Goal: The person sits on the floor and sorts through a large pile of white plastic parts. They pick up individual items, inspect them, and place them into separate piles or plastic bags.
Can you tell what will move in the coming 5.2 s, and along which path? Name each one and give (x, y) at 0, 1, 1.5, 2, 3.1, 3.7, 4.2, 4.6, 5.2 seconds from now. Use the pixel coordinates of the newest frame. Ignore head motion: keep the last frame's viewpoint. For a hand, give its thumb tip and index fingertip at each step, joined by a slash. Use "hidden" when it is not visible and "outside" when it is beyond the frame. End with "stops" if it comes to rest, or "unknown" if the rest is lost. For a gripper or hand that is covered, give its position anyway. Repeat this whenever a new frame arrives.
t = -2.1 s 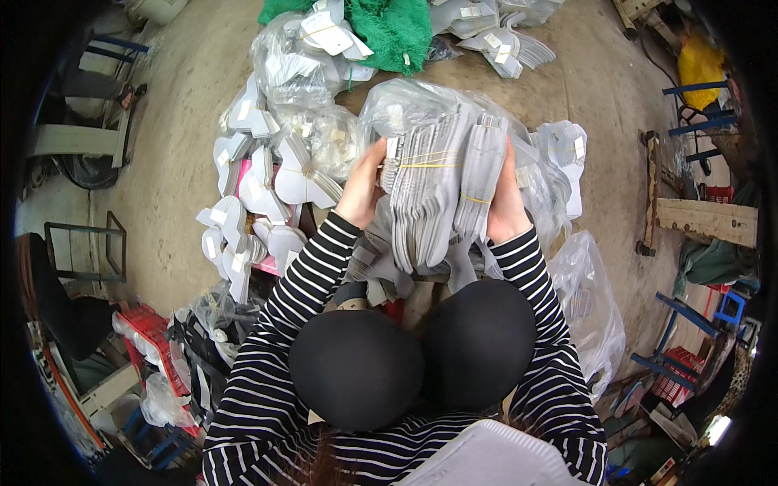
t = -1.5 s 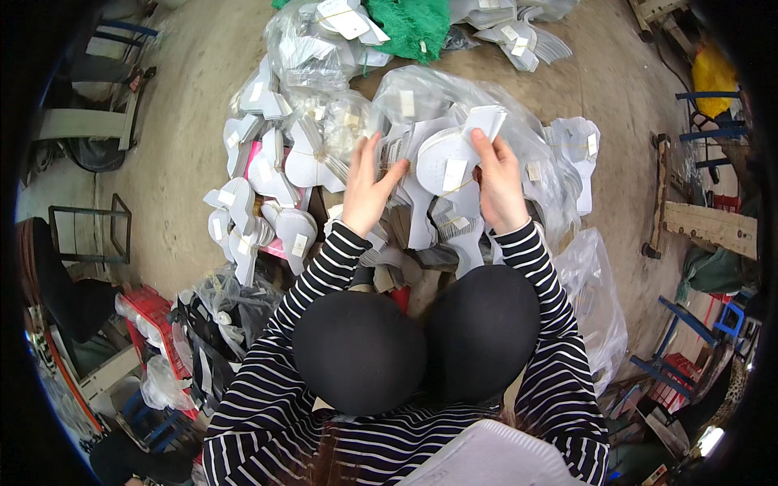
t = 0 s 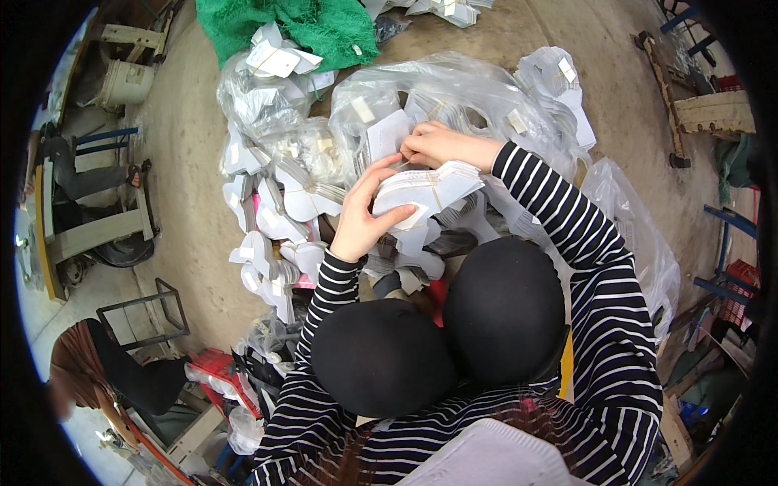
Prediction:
small banded stack of rounded white pieces: (423, 194) (390, 206) (390, 205) (387, 199) (392, 206) (400, 199) (382, 197) stops
left hand: (412, 210)/(400, 179) (382, 210)/(348, 190) (382, 212)/(359, 182) (388, 209)/(365, 185) (398, 208)/(365, 186) (403, 210)/(372, 205) (383, 208)/(357, 200) (380, 213)/(359, 207) (386, 211)/(365, 205)
right hand: (411, 166)/(411, 158) (416, 180)/(417, 154) (425, 176)/(411, 162) (421, 177)/(414, 158) (404, 170)/(392, 151) (426, 169)/(428, 142) (411, 177)/(383, 170) (410, 188)/(408, 160) (393, 187)/(406, 148)

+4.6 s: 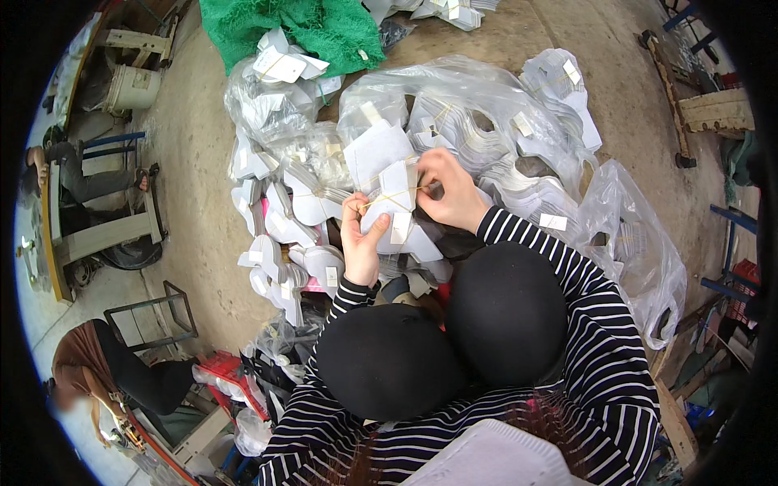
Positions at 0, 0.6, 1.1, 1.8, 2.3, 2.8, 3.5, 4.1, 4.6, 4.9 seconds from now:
small banded stack of rounded white pieces: (394, 204) (395, 200) (397, 212) (404, 179) (398, 185) (399, 191) (391, 181) (391, 186) (376, 181) (378, 178)
left hand: (388, 217)/(367, 212) (394, 215)/(373, 209) (386, 210)/(369, 190) (387, 170)/(390, 153) (389, 207)/(370, 181) (388, 208)/(363, 201) (391, 211)/(367, 206) (407, 203)/(373, 169) (383, 168)/(357, 148) (388, 164)/(361, 143)
right hand: (418, 192)/(416, 164) (401, 191)/(414, 153) (396, 200)/(411, 166) (396, 151)/(410, 129) (387, 160)/(404, 139) (387, 166)/(402, 142) (382, 155)/(398, 136) (424, 190)/(420, 181) (410, 198)/(417, 186) (404, 216)/(414, 195)

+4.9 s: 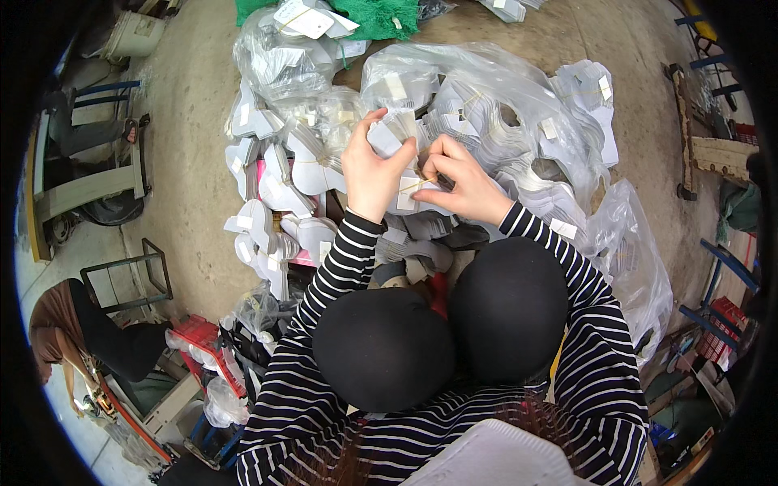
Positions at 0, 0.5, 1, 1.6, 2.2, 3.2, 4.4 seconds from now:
large banded stack of gray-white cut pieces: (413, 164) (413, 164) (400, 159) (411, 149) (487, 126) (542, 13) (580, 31)
small banded stack of rounded white pieces: (396, 156) (393, 169) (392, 172) (408, 158) (542, 141) (579, 31) (590, 54)
thick banded bundle of wide white pieces: hidden hidden hidden (631, 263) (631, 263) (631, 263) (611, 267)
left hand: (410, 142)/(383, 115) (379, 179)/(342, 145) (406, 206)/(352, 153) (404, 186)/(385, 142) (476, 100)/(478, 59) (387, 215)/(395, 198) (552, 240)/(568, 187)
right hand: (419, 199)/(433, 179) (428, 193)/(429, 182) (424, 193)/(428, 191) (409, 184)/(425, 119) (565, 131)/(532, 108) (599, 48)/(564, 17) (593, 290)/(607, 287)

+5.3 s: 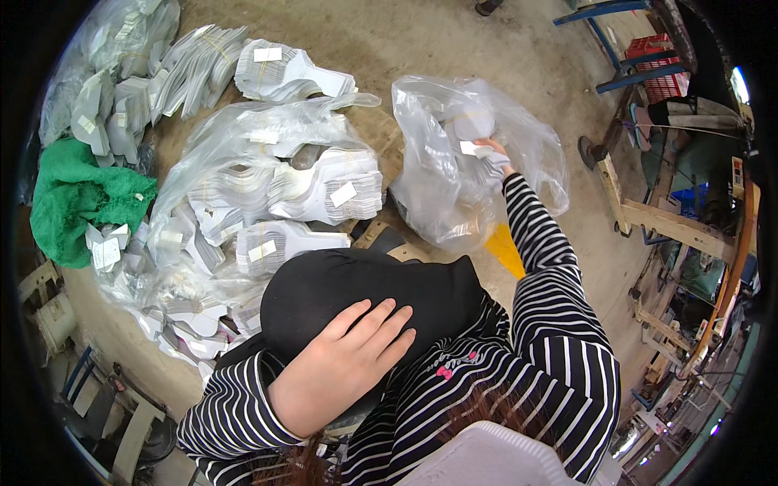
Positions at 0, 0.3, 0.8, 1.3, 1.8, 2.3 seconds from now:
thick banded bundle of wide white pieces: (472, 140) (471, 162) (280, 151) (127, 229) (98, 248) (98, 271)
clear plastic bag with handles: (474, 160) (472, 165) (504, 160) (454, 170) (444, 254) (444, 254)
left hand: (380, 366)/(407, 332) (381, 362)/(412, 330) (283, 147)/(271, 122) (146, 190)/(185, 139) (134, 205)/(156, 124) (148, 244)/(165, 219)
right hand: (471, 139)/(469, 139) (494, 179)/(485, 180) (335, 138)/(337, 78) (443, 144)/(444, 117) (308, 174)/(287, 147) (208, 315)/(136, 309)

